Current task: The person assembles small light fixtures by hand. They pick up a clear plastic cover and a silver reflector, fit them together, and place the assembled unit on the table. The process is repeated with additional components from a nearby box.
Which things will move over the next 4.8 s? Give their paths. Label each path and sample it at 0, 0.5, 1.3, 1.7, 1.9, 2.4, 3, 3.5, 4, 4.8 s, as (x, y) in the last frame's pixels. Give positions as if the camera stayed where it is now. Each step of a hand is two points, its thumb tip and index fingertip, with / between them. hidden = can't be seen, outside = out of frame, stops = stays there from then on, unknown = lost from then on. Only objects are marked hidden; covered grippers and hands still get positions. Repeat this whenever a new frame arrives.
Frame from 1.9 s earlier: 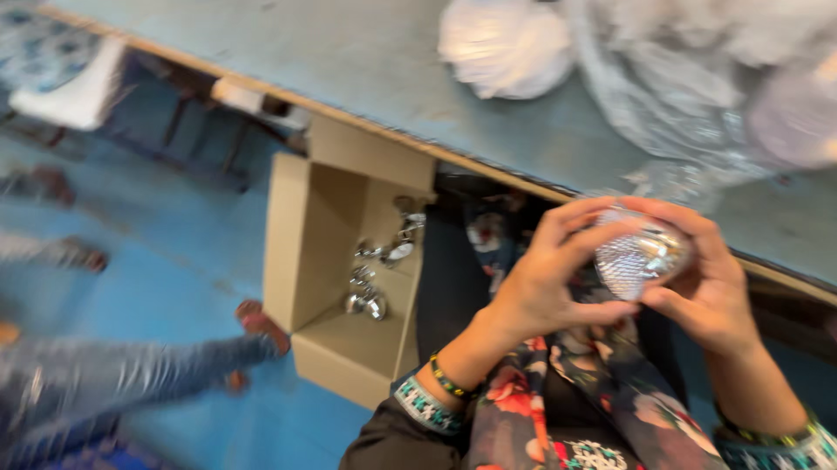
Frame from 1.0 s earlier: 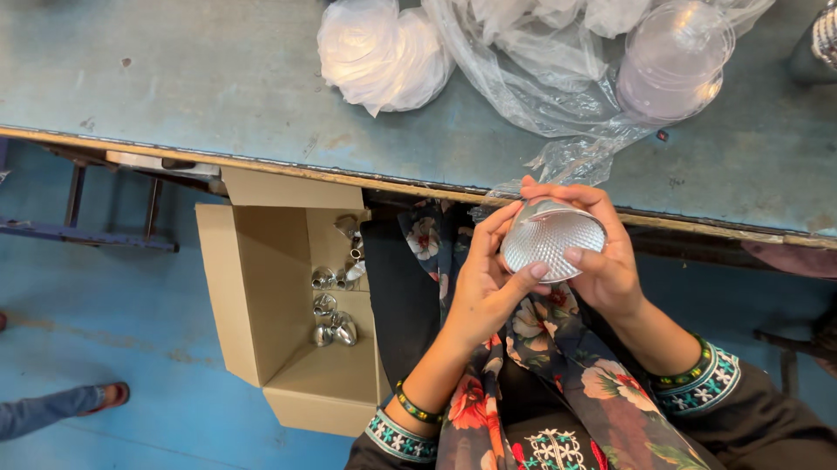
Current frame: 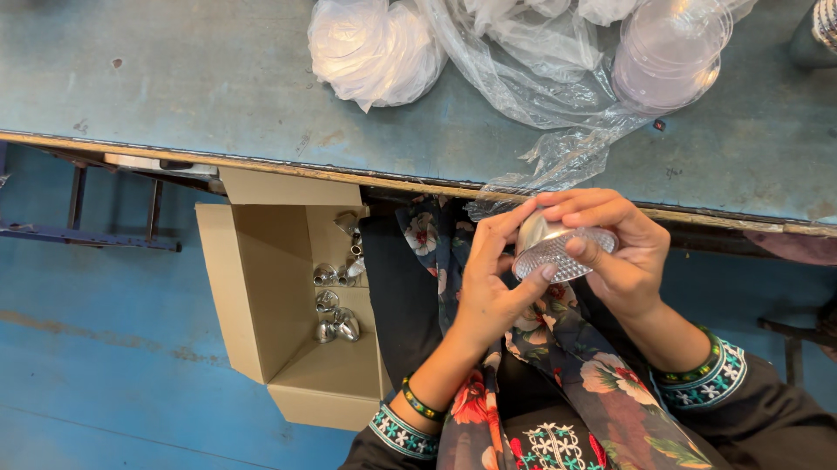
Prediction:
silver reflector cup: (560, 248) (557, 248) (555, 261) (549, 255) (523, 249) (337, 294) (354, 240) hidden hidden hidden
clear round plastic cover: (564, 256) (558, 256) (557, 267) (551, 260) (524, 253) hidden hidden hidden hidden hidden
left hand: (553, 270)/(530, 204) (542, 266)/(527, 217) (547, 267)/(536, 225) (543, 258)/(531, 217) (507, 251)/(502, 212) (340, 289)/(320, 296) (360, 229)/(349, 240) (363, 200)/(354, 197) (350, 220)/(364, 224) (554, 269)/(552, 260)
right hand: (572, 242)/(573, 222) (565, 249)/(562, 221) (550, 251)/(557, 236) (546, 241)/(552, 227) (515, 241)/(515, 208) (463, 175)/(469, 164) (545, 185)/(547, 177) unknown

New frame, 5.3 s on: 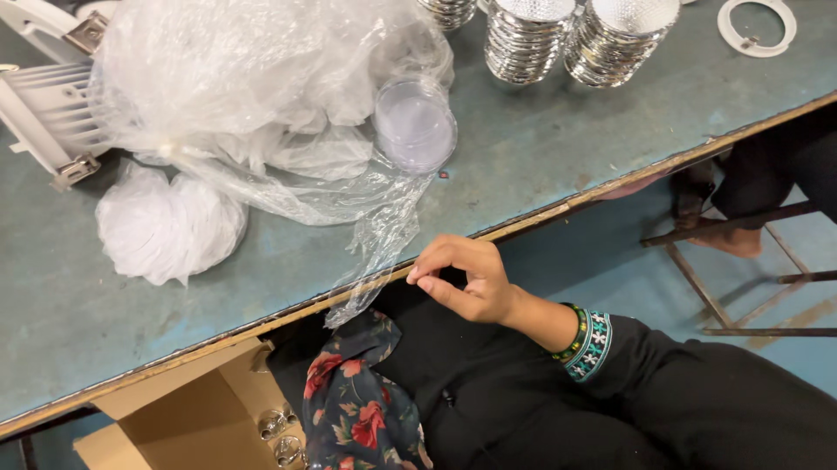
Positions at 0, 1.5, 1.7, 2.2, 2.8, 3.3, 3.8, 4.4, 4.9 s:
silver reflector cup: (534, 8) (534, 8) (534, 8) (534, 8) (515, 20) (432, 184) (398, 215) (398, 213) (411, 232)
clear round plastic cover: hidden hidden (403, 141) (367, 217) (331, 229) (338, 233) (344, 232) (327, 239) (376, 246)
left hand: (399, 431)/(381, 395) (439, 149)/(409, 78) (426, 151)/(403, 88) (359, 228)/(343, 162) (295, 232)/(298, 183) (293, 254)/(304, 183) (299, 244)/(321, 188) (346, 270)/(282, 200) (406, 274)/(343, 212)
right hand: (425, 278)/(421, 272) (486, 200)/(486, 191) (485, 206)/(484, 195) (524, 132)/(525, 136) (497, 42)/outside (435, 223)/(426, 139) (417, 244)/(409, 150) (434, 222)/(402, 164) (446, 216)/(412, 186)

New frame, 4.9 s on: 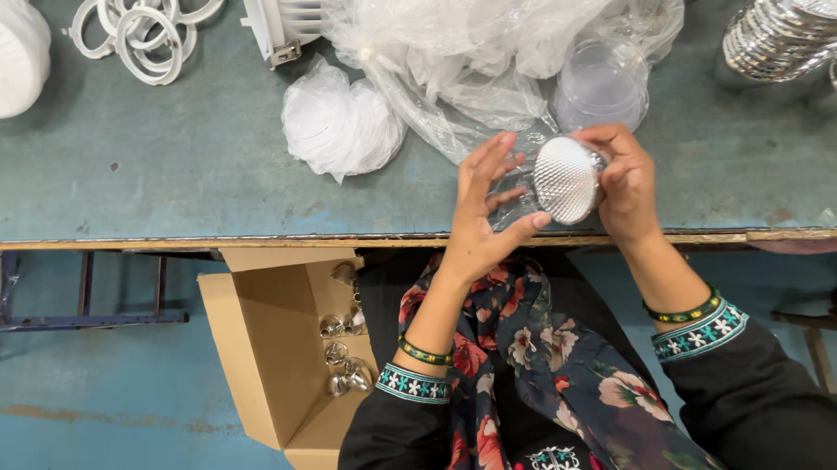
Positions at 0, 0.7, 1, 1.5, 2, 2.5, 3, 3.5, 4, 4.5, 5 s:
silver reflector cup: (572, 179) (566, 176) (563, 181) (560, 184) (559, 186) (558, 187) (556, 190) (556, 192) (556, 192) (532, 192) (565, 188)
clear round plastic cover: (526, 183) (537, 182) (537, 186) (536, 183) (536, 184) (533, 186) (530, 190) (530, 190) (531, 191) (529, 193) (565, 196)
left hand: (545, 220)/(506, 137) (554, 226)/(525, 147) (552, 227)/(524, 149) (547, 227)/(523, 148) (543, 226)/(525, 149) (539, 228)/(524, 150) (538, 230)/(520, 152) (537, 231)/(521, 153) (537, 234)/(520, 153) (546, 223)/(550, 175) (559, 209)/(544, 154)
right hand: (617, 175)/(580, 136) (566, 206)/(570, 135) (562, 203)/(562, 139) (552, 221)/(557, 155) (552, 225)/(552, 169) (549, 228)/(549, 176) (543, 231)/(547, 179) (542, 231)/(546, 182) (542, 234)/(547, 182) (542, 227)/(546, 156) (567, 201)/(577, 162)

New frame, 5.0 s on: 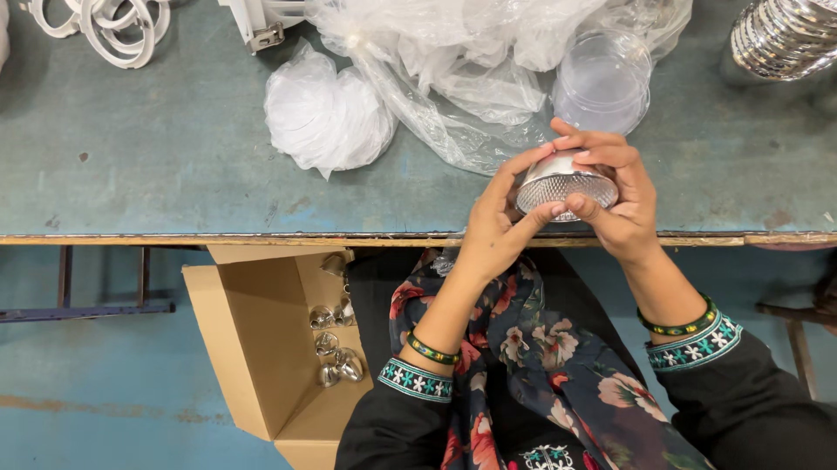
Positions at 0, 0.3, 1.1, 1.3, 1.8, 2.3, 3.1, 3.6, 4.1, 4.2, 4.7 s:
silver reflector cup: (566, 187) (561, 195) (546, 204) (547, 204) (560, 194) (534, 196) (49, 204) (60, 204) stops
clear round plastic cover: (566, 196) (561, 202) (547, 206) (548, 206) (564, 195) (535, 196) (36, 204) (50, 204) stops
left hand: (560, 209)/(544, 150) (553, 210)/(550, 156) (549, 204)/(539, 164) (551, 204)/(539, 166) (563, 217)/(529, 151) (546, 236)/(526, 190) (110, 192)/(39, 191) (132, 203)/outside (411, 133)/(402, 113) (524, 147)/(522, 110) (625, 94)/(637, 5)
right hand: (569, 201)/(580, 160) (565, 205)/(572, 182) (559, 193)/(561, 167) (559, 190)/(560, 168) (579, 170)/(579, 154) (575, 164)/(574, 156) (551, 170)/(552, 169) (543, 165)/(540, 160) (554, 165)/(553, 170) (552, 166)/(552, 177) (531, 213)/(540, 211)

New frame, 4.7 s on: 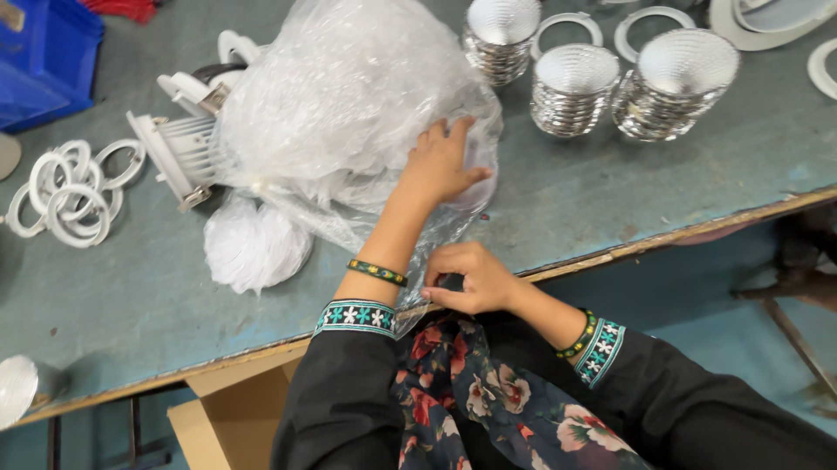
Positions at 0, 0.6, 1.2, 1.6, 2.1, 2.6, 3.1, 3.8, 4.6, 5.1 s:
silver reflector cup: (689, 64) (689, 64) (705, 66) (566, 170) (552, 178) (547, 182) (553, 186) (568, 166) (429, 337) (427, 345)
clear round plastic cover: hidden (456, 165) (381, 229) (381, 231) (382, 232) (456, 169) (444, 164) (383, 257) (404, 357) (400, 362)
stack of silver reflectors: (670, 90) (670, 90) (684, 92) (559, 188) (546, 195) stops
left hand: (488, 175)/(470, 113) (471, 185)/(455, 127) (349, 233)/(360, 192) (356, 246)/(361, 197) (354, 249)/(365, 197) (485, 192)/(454, 131) (475, 186)/(434, 129) (351, 270)/(376, 216) (431, 394)/(393, 330) (439, 399)/(398, 340)
right hand: (427, 294)/(436, 290) (650, 131)/(754, 77) (626, 142)/(705, 79) (535, 242)/(565, 168) (518, 249)/(560, 177) (538, 240)/(604, 160) (529, 239)/(601, 149) (557, 210)/(608, 135) (451, 360)/(427, 291) (432, 374)/(415, 310)

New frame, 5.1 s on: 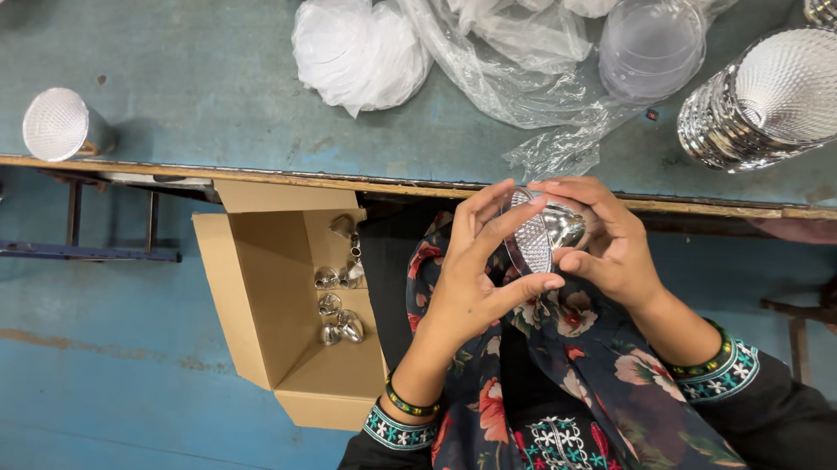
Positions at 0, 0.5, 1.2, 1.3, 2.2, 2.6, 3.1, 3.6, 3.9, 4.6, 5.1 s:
silver reflector cup: (555, 228) (551, 227) (544, 230) (542, 230) (552, 238) (558, 242) (563, 224) (543, 240) (543, 242) (516, 224) (136, 50)
clear round plastic cover: (526, 235) (523, 232) (521, 236) (520, 237) (552, 242) (560, 253) (565, 229) (546, 247) (546, 250) (516, 224) (130, 44)
left hand: (558, 288)/(535, 210) (557, 286)/(526, 211) (552, 289)/(524, 205) (551, 288)/(522, 205) (546, 264)/(511, 203) (544, 263)/(533, 202) (562, 255)/(523, 198) (548, 252)/(531, 205) (545, 256)/(531, 212) (518, 270)/(498, 225) (179, 56)/(119, 45)
right hand: (557, 260)/(551, 187) (550, 259)/(548, 184) (550, 258)/(542, 189) (546, 260)/(538, 189) (559, 247)/(548, 194) (566, 250)/(559, 226) (599, 210)/(591, 200) (556, 237)/(549, 215) (553, 237)/(550, 222) (555, 201)/(531, 179) (529, 179)/(530, 157)

